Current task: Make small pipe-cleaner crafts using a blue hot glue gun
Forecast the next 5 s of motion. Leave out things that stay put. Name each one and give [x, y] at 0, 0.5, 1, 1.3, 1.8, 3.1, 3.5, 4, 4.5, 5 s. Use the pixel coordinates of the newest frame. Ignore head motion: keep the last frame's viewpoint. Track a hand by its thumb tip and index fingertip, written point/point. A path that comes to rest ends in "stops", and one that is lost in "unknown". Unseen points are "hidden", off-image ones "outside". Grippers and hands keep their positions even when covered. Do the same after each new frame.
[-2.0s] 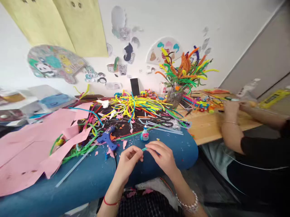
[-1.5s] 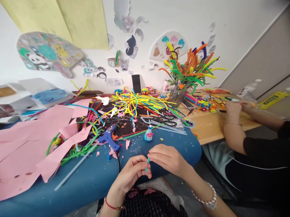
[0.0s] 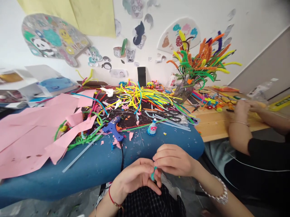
short teal pipe-cleaner piece: [153, 175] [153, 167] [154, 168] [153, 169] [149, 162] [156, 151] [156, 149] [154, 149] [157, 153] [157, 149]
short teal pipe-cleaner piece: [155, 170] [152, 162] [153, 167] [152, 167] [149, 162] [156, 151] [156, 149] [153, 149] [157, 152] [157, 149]
left hand: [155, 170]/[157, 175] [153, 164]/[152, 166] [151, 162]/[151, 166] [152, 163]/[151, 168] [149, 160]/[149, 166] [156, 148]/[153, 149] [157, 148]/[154, 149] [154, 146]/[151, 149] [154, 157]/[153, 156] [159, 151]/[158, 145]
right hand: [162, 169]/[154, 167] [157, 160]/[153, 161] [162, 166]/[153, 162] [158, 163]/[154, 162] [153, 164]/[152, 166] [159, 154]/[156, 151] [160, 156]/[156, 148] [158, 152]/[152, 146] [161, 154]/[155, 150] [160, 150]/[156, 151]

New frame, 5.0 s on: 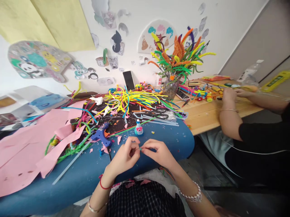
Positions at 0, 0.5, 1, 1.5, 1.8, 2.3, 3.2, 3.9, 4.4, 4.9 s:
short teal pipe-cleaner piece: [138, 149] [137, 141] [136, 134] [135, 128] [135, 129] [132, 141] [133, 154] [128, 150] [128, 150] [115, 149]
short teal pipe-cleaner piece: [141, 149] [144, 130] [143, 131] [143, 130] [143, 132] [144, 136] [137, 140] stops
left hand: [141, 151]/[139, 145] [129, 133]/[130, 129] [128, 129]/[131, 130] [136, 129]/[135, 130] [135, 128]/[134, 131] [132, 136]/[130, 137] [134, 146]/[133, 150] [126, 149]/[127, 150] [127, 149]/[128, 150] [116, 148]/[116, 151]
right hand: [142, 150]/[139, 151] [146, 130]/[144, 131] [145, 131]/[143, 132] [144, 131]/[142, 132] [143, 131]/[143, 132] [146, 136]/[144, 138] [139, 152]/[135, 155] [132, 153]/[127, 151] [133, 156]/[126, 153] [141, 139]/[138, 140]

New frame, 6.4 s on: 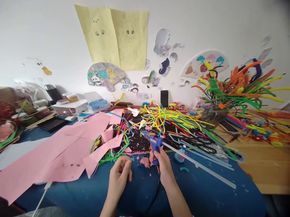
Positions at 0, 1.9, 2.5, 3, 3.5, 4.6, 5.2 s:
blue hot glue gun: [155, 143] [155, 171] [141, 150] [144, 150] stops
blue and pink pipe-cleaner figurine: [180, 155] [180, 155] [180, 155] [181, 154] [176, 154] stops
short teal pipe-cleaner piece: hidden [129, 159] [92, 180] [164, 164] [173, 158] stops
left hand: [130, 159]/[131, 162] [124, 150]/[124, 159] [94, 174]/[92, 181] [165, 162]/[162, 168] [172, 155]/[171, 163] [170, 156]/[167, 163] [170, 158]/[170, 163]
right hand: [154, 150]/[152, 154] [149, 168]/[149, 167] [145, 157]/[145, 147] [179, 156]/[183, 147] [173, 159]/[172, 159] [173, 162]/[170, 159] [175, 162]/[171, 147]

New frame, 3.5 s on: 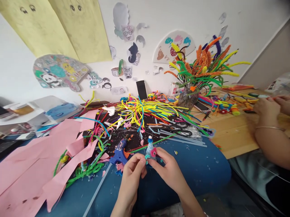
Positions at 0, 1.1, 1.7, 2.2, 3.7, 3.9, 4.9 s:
blue and pink pipe-cleaner figurine: [151, 151] [150, 154] [149, 153] [149, 155] [150, 158] [149, 154] [149, 152]
left hand: [144, 156]/[146, 163] [145, 156]/[143, 164] [145, 157]/[146, 163] [145, 160]/[145, 160] [143, 161]/[143, 164] [134, 162]/[133, 159] [123, 182]/[123, 181]
right hand: [148, 158]/[147, 158] [148, 161]/[145, 158] [151, 160]/[146, 145] [151, 160]/[144, 148] [150, 163]/[145, 153] [151, 155]/[147, 150] [166, 160]/[162, 159]

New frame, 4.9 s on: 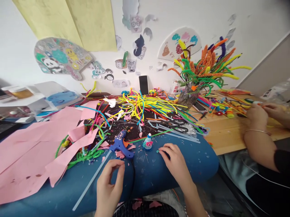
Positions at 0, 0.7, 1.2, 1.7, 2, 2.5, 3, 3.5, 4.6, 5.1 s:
blue hot glue gun: [120, 145] [120, 145] [118, 145] [118, 151] [119, 151] [125, 146] [126, 153] [126, 154] [120, 140] [123, 138]
short teal pipe-cleaner piece: [158, 151] [118, 173] [39, 192] [66, 175] [78, 163] [98, 150] [97, 143] [98, 143] [48, 177] [128, 176]
left hand: [122, 166]/[123, 165] [115, 175]/[116, 177] [44, 190]/[45, 191] [73, 172]/[71, 168] [76, 164]/[78, 163] [94, 151]/[95, 149] [95, 146]/[94, 146] [96, 146]/[96, 146] [43, 179]/[51, 175] [121, 171]/[122, 186]
right hand: [162, 151]/[158, 150] [124, 163]/[122, 164] [119, 158]/[124, 143] [122, 159]/[124, 143] [128, 156]/[124, 146] [128, 149]/[127, 142] [121, 156]/[122, 156] [122, 155]/[122, 157] [116, 145]/[120, 133] [125, 171]/[121, 172]

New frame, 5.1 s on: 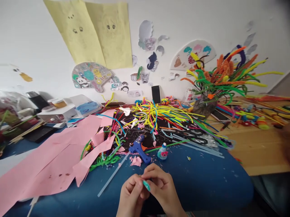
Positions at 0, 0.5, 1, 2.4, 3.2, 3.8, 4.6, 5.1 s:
blue and pink pipe-cleaner figurine: [163, 153] [163, 153] [164, 152] [166, 161] [168, 166] [163, 163] [166, 159] [166, 159]
short teal pipe-cleaner piece: [147, 185] [178, 167] [176, 159] [172, 160] [175, 168] [170, 164] stops
left hand: [141, 178]/[140, 195] [164, 166]/[161, 166] [165, 150]/[165, 147] [163, 151]/[162, 150] [165, 153]/[163, 152] [159, 152]/[158, 150] [160, 154]/[161, 145] [158, 164]/[154, 150]
right hand: [143, 180]/[140, 180] [179, 167]/[176, 168] [178, 159]/[179, 164] [172, 157]/[171, 161] [171, 160]/[174, 162] [208, 160]/[205, 160] unknown

